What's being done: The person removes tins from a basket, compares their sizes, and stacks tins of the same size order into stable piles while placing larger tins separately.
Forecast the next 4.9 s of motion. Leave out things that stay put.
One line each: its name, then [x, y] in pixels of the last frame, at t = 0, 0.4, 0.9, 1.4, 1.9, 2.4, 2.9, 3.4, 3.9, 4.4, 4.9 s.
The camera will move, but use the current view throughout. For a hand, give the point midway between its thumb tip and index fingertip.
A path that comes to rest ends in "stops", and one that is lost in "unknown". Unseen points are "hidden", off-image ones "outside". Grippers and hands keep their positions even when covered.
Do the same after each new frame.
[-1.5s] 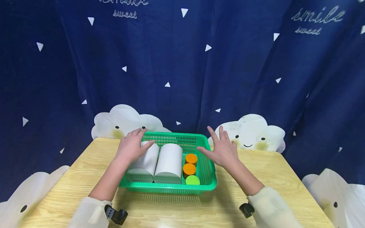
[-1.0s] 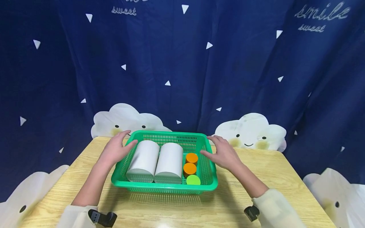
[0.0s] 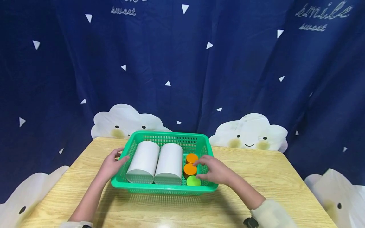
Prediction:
lime green round tin: [193, 181] [193, 181] [192, 181] [191, 181] [191, 181] [193, 174] [195, 168] [205, 160] [217, 156] [226, 155] [229, 155]
right hand: [197, 171] [194, 178] [192, 182] [193, 181] [191, 182] [192, 175] [194, 168] [203, 158] [217, 154] [225, 153] [228, 152]

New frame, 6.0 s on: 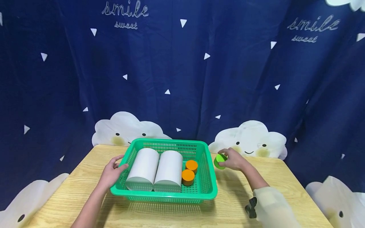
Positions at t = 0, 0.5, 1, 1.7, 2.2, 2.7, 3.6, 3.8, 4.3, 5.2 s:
right hand: [220, 159] [218, 160] [217, 161] [216, 163] [217, 164] [219, 163] [222, 159] [222, 157] [221, 155] [207, 157]

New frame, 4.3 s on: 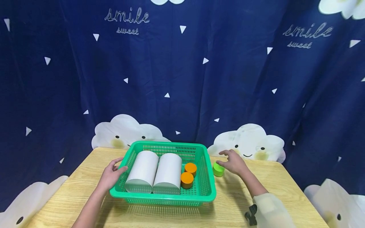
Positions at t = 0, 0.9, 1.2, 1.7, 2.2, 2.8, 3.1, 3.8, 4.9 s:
right hand: [220, 158] [206, 159] [198, 163] [191, 169] [187, 174] [185, 178] stops

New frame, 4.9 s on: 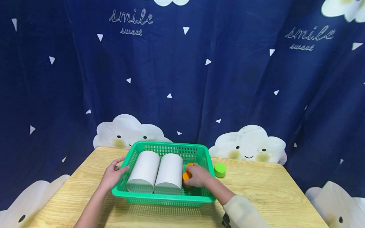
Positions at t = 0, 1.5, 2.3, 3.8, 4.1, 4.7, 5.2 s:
orange round tin: [187, 178] [194, 166] [205, 159] [224, 160] [225, 163] [224, 165] [222, 164]
right hand: [187, 178] [193, 164] [203, 157] [223, 158] [224, 160] stops

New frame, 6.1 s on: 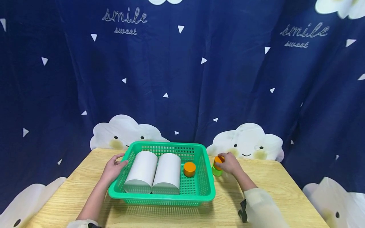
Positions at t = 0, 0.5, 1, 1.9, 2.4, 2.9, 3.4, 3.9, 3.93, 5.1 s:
right hand: [219, 160] [218, 160] [218, 160] [218, 159] [219, 157] [216, 151] [208, 151] [198, 155] [197, 155] [185, 165]

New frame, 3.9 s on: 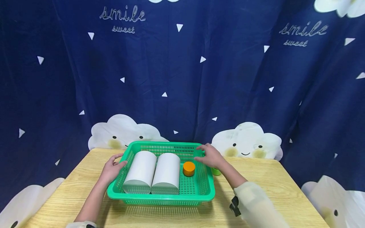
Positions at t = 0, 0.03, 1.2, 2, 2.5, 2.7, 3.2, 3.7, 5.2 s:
orange round tin: [189, 168] [189, 168] [187, 169] [187, 168] [186, 169] [186, 170] [185, 169] [186, 166] [190, 159]
right hand: [197, 154] [196, 155] [184, 165] [186, 168] [187, 171] [186, 170] [185, 167] [186, 165] [189, 158]

